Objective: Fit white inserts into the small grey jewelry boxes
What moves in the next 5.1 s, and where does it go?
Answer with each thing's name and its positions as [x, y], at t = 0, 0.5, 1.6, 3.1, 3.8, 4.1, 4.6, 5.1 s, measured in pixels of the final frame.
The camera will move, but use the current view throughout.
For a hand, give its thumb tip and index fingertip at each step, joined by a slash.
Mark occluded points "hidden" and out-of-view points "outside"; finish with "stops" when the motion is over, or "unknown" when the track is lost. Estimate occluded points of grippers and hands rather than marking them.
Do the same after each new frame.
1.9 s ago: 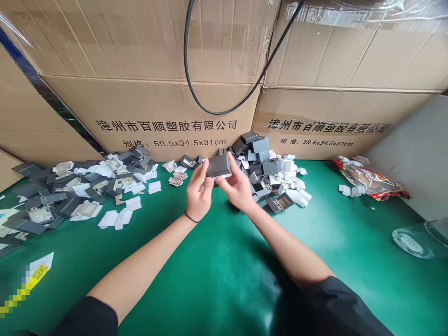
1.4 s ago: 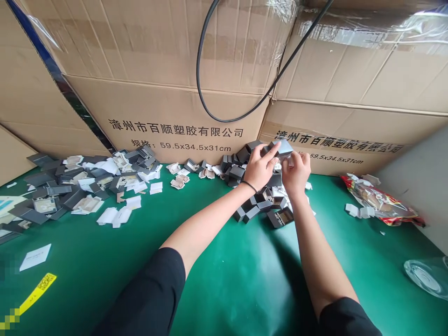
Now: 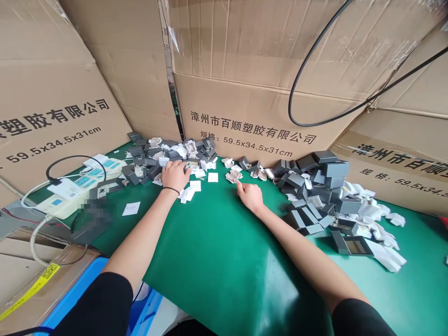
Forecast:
small grey hinged jewelry box: hidden hidden [174, 169] [232, 197] stops
white folded box liner: hidden [230, 188] [214, 189] [245, 191] [234, 198] [234, 198] [234, 200] [232, 200]
left hand: [189, 170]/[187, 164] [209, 182]/[215, 172] [176, 172]/[176, 172] [227, 190]/[235, 188] [229, 192]/[233, 183] [230, 192]/[235, 185] [231, 193]/[236, 185] [229, 192]/[237, 190]
right hand: [239, 182]/[241, 197] [235, 189]/[238, 200] [208, 198]/[209, 197] [249, 194]/[247, 197] [239, 206]/[239, 209] [240, 204]/[241, 209] [239, 206]/[238, 209] [243, 209]/[232, 207]

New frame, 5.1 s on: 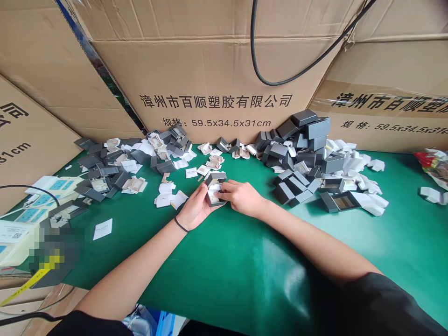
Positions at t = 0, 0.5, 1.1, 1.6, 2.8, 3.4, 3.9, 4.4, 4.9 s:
right hand: [228, 197]/[217, 197] [229, 191]/[218, 183] [228, 191]/[217, 183] [232, 192]/[215, 184] [218, 193]/[222, 190] [218, 192]/[225, 192] stops

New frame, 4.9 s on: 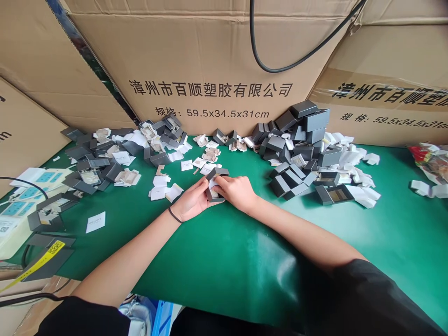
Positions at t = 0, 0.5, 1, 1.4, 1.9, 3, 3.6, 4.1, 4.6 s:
small grey hinged jewelry box: [216, 185] [214, 188] [215, 186] [215, 187] [171, 164] [210, 177] [211, 182] [214, 183] [215, 183]
white folded box liner: [214, 188] [213, 189] [215, 187] [213, 189] [172, 168] [208, 179] [209, 184] [213, 185] [213, 184]
white square lid insert: hidden [222, 174] [215, 173] [210, 172] [204, 171] [224, 169] [220, 171] [217, 173] [214, 176]
left hand: [208, 180]/[216, 176] [207, 181]/[215, 174] [207, 181]/[216, 175] [208, 182]/[215, 173] [163, 164]/[176, 158] [198, 174]/[210, 169] [202, 178]/[212, 175] [205, 179]/[215, 176] [208, 180]/[216, 173]
right hand: [214, 186]/[220, 186] [214, 187]/[216, 184] [215, 188]/[215, 180] [214, 188]/[213, 181] [207, 168]/[206, 165] [226, 171]/[230, 165] [229, 173]/[227, 172] [223, 175]/[220, 178] [223, 173]/[219, 177]

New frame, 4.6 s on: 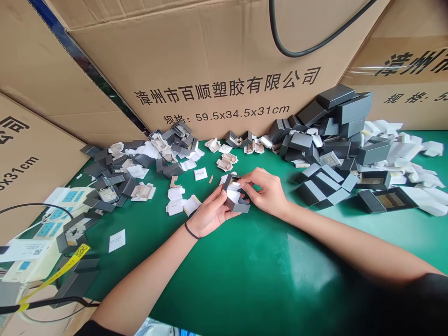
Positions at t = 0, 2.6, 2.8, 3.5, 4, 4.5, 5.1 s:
small grey hinged jewelry box: [235, 193] [205, 186] [210, 184] [200, 180] [213, 188] [206, 184] [214, 185]
white folded box liner: [233, 195] hidden hidden [199, 182] [213, 191] [206, 186] [214, 188]
white square lid insert: [234, 187] [201, 179] [208, 180] [196, 172] [212, 176] [203, 173] [210, 176]
white insert with flaps: [227, 161] [227, 161] [223, 160] [227, 156] [236, 190] [228, 183] [229, 183]
left hand: [227, 192]/[235, 182] [193, 183]/[205, 178] [198, 183]/[208, 176] [187, 178]/[197, 167] [200, 184]/[216, 175] [195, 182]/[206, 170] [204, 184]/[214, 173]
right hand: [244, 182]/[240, 187] [229, 164]/[224, 156] [232, 166]/[221, 165] [236, 152]/[233, 153] [232, 182]/[232, 185] [232, 192]/[227, 177] [233, 194]/[226, 175]

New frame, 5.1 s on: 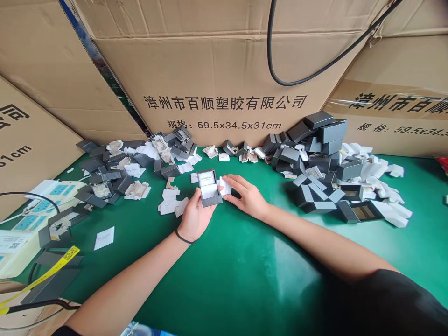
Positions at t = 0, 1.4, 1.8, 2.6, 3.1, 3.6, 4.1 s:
small grey hinged jewelry box: [209, 189] [218, 186] stops
left hand: [200, 186]/[210, 177] [219, 198]/[213, 173] [220, 200]/[213, 173] [220, 197]/[213, 173] stops
right hand: [226, 197]/[222, 179] [226, 195]/[224, 183] [224, 195]/[223, 181] [224, 197]/[224, 181] [224, 200]/[223, 186] [224, 201]/[225, 195] [229, 200]/[223, 195]

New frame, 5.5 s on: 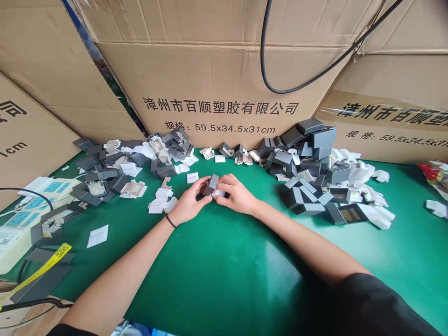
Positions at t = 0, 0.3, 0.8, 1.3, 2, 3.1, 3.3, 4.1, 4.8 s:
small grey hinged jewelry box: [212, 186] [211, 186] [210, 186] [210, 187] [210, 187] [219, 192] [218, 189] [218, 193] [219, 193]
left hand: [212, 196]/[211, 177] [212, 196]/[212, 178] [211, 196]/[210, 177] [211, 198]/[210, 176] [211, 198]/[208, 177] [214, 196]/[217, 186] stops
right hand: [215, 198]/[214, 196] [215, 198]/[214, 196] [215, 198]/[216, 200] [214, 199]/[212, 198] [214, 212]/[210, 197] [221, 191]/[222, 195] [224, 187]/[222, 198] [220, 200]/[215, 195] [220, 198]/[215, 195]

